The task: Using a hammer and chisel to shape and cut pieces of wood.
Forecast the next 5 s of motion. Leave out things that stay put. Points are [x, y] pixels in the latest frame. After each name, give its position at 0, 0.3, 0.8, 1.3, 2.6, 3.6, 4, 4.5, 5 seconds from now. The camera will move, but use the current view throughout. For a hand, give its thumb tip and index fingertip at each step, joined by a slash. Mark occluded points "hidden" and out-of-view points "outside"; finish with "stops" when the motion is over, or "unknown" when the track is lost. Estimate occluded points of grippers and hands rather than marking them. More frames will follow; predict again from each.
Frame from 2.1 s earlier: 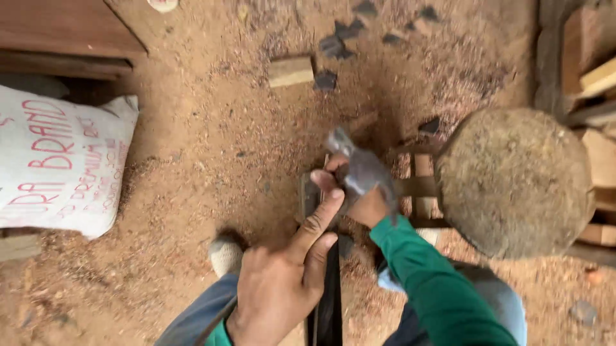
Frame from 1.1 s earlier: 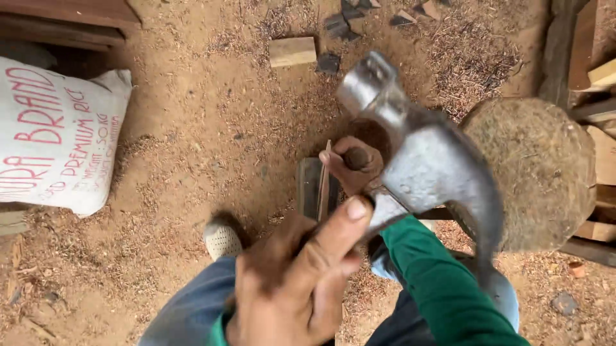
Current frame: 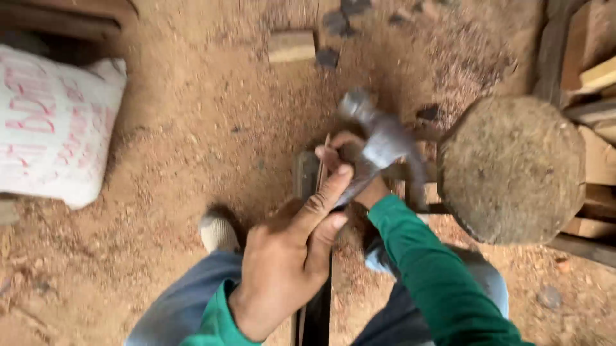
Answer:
claw hammer with dark handle: [364, 175] [327, 175] [295, 182] [301, 219] [276, 180] [299, 165] [337, 162] [360, 174] [327, 153]
wood-handled chisel: [348, 154] [349, 153] [351, 152] [352, 139] [355, 112] [348, 138] [345, 147] [351, 140] [342, 149]
dark wooden board with pale notched edge: [318, 279] [318, 279] [318, 279] [320, 235] [302, 204] stops
left hand: [337, 224]/[341, 178] [318, 199]/[320, 158] [308, 207]/[292, 188] [330, 240]/[301, 235] [285, 203]/[272, 191] [292, 200]/[280, 163] [311, 213]/[327, 161] [318, 211]/[333, 169] [310, 208]/[322, 163]
right hand: [321, 152]/[335, 155] [324, 166]/[328, 157] [324, 152]/[331, 154] [360, 96]/[361, 109] [340, 109]/[345, 109] [328, 146]/[330, 144] [318, 142]/[326, 146] [320, 146]/[329, 153] [314, 150]/[322, 153]

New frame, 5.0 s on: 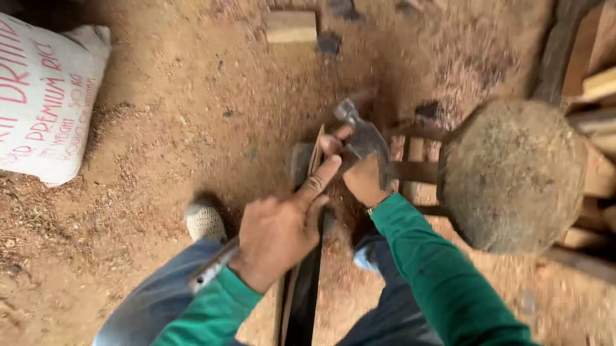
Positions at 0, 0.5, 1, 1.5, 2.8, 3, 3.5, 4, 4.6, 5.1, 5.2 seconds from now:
claw hammer with dark handle: [348, 159] [345, 182] [282, 191] [302, 207] [253, 256] [251, 261] [230, 258] [225, 249] [235, 245] [238, 260] [237, 257]
wood-handled chisel: [356, 150] [346, 158] [353, 143] [348, 121] [293, 303] [274, 298] [250, 248] [239, 236] [254, 238] stops
dark wooden board with pale notched edge: [305, 264] [305, 264] [305, 264] [315, 223] [318, 261] [318, 261] [328, 216] [359, 209] [347, 228] [356, 253] [352, 261]
left hand: [324, 216]/[343, 169] [327, 218]/[337, 173] [321, 205]/[278, 195] [330, 233]/[297, 224] [266, 253]/[281, 262] [266, 259]/[274, 243] [239, 233]/[242, 230] [226, 219]/[233, 223] [242, 218]/[253, 225] [240, 227]/[249, 233] [239, 224]/[247, 232]
right hand: [326, 149]/[334, 153] [324, 149]/[333, 157] [324, 138]/[335, 150] [341, 87]/[345, 99] [263, 342]/[272, 314] [269, 345]/[261, 297] [324, 208]/[332, 200] [381, 188]/[342, 211] [368, 216]/[333, 234] [354, 246]/[334, 252] [340, 243]/[334, 242]

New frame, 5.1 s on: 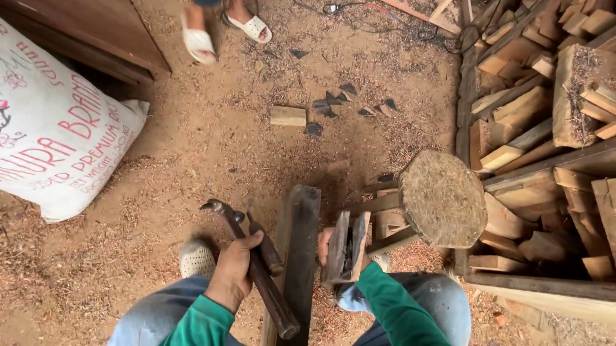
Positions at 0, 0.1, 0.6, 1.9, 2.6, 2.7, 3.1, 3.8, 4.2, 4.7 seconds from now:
claw hammer with dark handle: [253, 259] [252, 258] [250, 259] [231, 256] [253, 256] [251, 254] [252, 258] [256, 261] [258, 262] [263, 255]
wood-handled chisel: [266, 244] [264, 244] [259, 243] [239, 241] [263, 239] [262, 238] [262, 239] [268, 241] [272, 246] [277, 237]
dark wooden board with pale notched edge: [344, 250] [340, 259] [307, 272] [328, 224] [336, 243] [334, 245] [331, 249] [321, 245] [317, 250] [318, 250]
left hand: [259, 231]/[264, 238] [258, 230]/[262, 238] [255, 232]/[258, 236] [235, 225]/[235, 227] [257, 226]/[259, 228] [257, 224]/[260, 227] [256, 226]/[262, 230] [262, 226]/[269, 232] [267, 228]/[274, 236] [271, 226]/[278, 233]
right hand: [344, 239]/[327, 255] [334, 239]/[325, 250] [327, 269]/[324, 239] [342, 224]/[343, 213] [343, 221]/[325, 240] [342, 225]/[322, 246] [344, 220]/[323, 235] [316, 234]/[321, 220] [305, 241]/[327, 221] [308, 248]/[330, 232]

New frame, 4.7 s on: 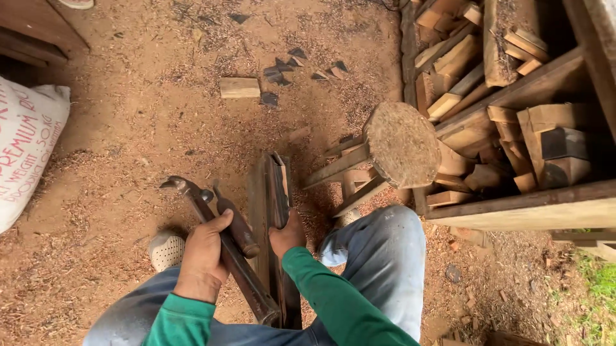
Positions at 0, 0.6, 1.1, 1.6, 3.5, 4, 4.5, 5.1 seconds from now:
claw hammer with dark handle: [224, 245] [231, 243] [216, 242] [182, 255] outside [399, 319] [422, 334] outside
wood-handled chisel: [236, 224] [243, 224] [231, 229] [206, 247] outside [389, 320] [414, 344] outside
dark wooden board with pale notched edge: [282, 231] [288, 229] [294, 216] [292, 197] hidden [155, 201] outside outside
left hand: [228, 214]/[237, 220] [233, 211]/[245, 218] [220, 217]/[229, 221] [198, 243]/[204, 246] outside [384, 321]/[385, 318] [412, 344]/[417, 345] outside
right hand: [272, 231]/[292, 211] [279, 230]/[301, 209] [286, 236]/[306, 220] [287, 241]/[298, 221] unknown

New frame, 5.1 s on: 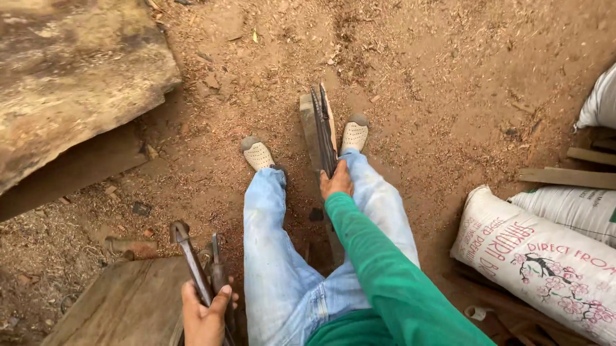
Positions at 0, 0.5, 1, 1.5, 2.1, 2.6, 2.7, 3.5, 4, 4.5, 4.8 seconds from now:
claw hammer with dark handle: [199, 279] [281, 206] [299, 153] [305, 141] [308, 248] [338, 261] [352, 250] [329, 213] [325, 186] [343, 215] [351, 233]
wood-handled chisel: [218, 277] [297, 196] [312, 130] [320, 121] [326, 243] [424, 257] [467, 239] [396, 294] [378, 243] [374, 235] [377, 233]
dark wooden board with pale notched edge: [327, 159] [346, 157] [352, 184] [340, 189] [396, 272] stops
left hand: [227, 285]/[213, 278] [303, 206]/[293, 194] [318, 142]/[305, 134] [326, 121]/[313, 114] [332, 235]/[328, 231] [366, 254]/[357, 256] [379, 247]/[368, 244] [340, 224]/[329, 204] [335, 200]/[327, 186] [353, 220]/[345, 215] [369, 254]/[354, 226]
right hand: [322, 172]/[339, 166] [333, 180]/[348, 169] [331, 204]/[351, 193] [325, 222]/[343, 208] [331, 283]/[359, 263] [400, 273]/[426, 261] [448, 245]/[466, 237] [376, 312]/[376, 297] [361, 262]/[368, 255] [357, 256]/[361, 245] [353, 253]/[342, 237]

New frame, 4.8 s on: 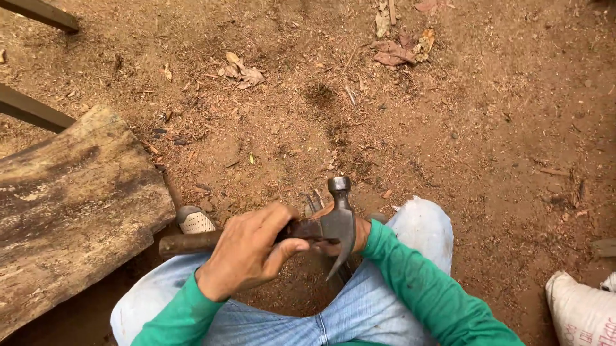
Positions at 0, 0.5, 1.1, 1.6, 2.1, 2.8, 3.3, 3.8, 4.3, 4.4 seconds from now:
claw hammer with dark handle: [289, 232] [276, 245] [274, 237] [274, 227] [266, 174] [245, 169] [264, 205] [266, 231] [268, 236] [279, 244]
wood-handled chisel: [337, 234] [341, 230] hidden hidden [333, 185] [336, 212] [342, 214] [342, 222] [342, 229] [342, 231]
left hand: [306, 249]/[292, 225] [294, 265]/[330, 251] [296, 262]/[341, 251] [293, 255]/[329, 245] [287, 191]/[294, 161] [254, 171]/[243, 135] [281, 212]/[286, 179] [284, 242]/[295, 218] [283, 267]/[329, 257] [285, 269]/[330, 259]
right hand: [316, 254]/[307, 240] [316, 241]/[325, 236] [326, 240]/[338, 232] [317, 246]/[325, 238] [310, 196]/[321, 193] [312, 226]/[327, 222] [315, 228]/[329, 223] [315, 229]/[325, 219] [323, 241]/[330, 235] [318, 235]/[330, 232]

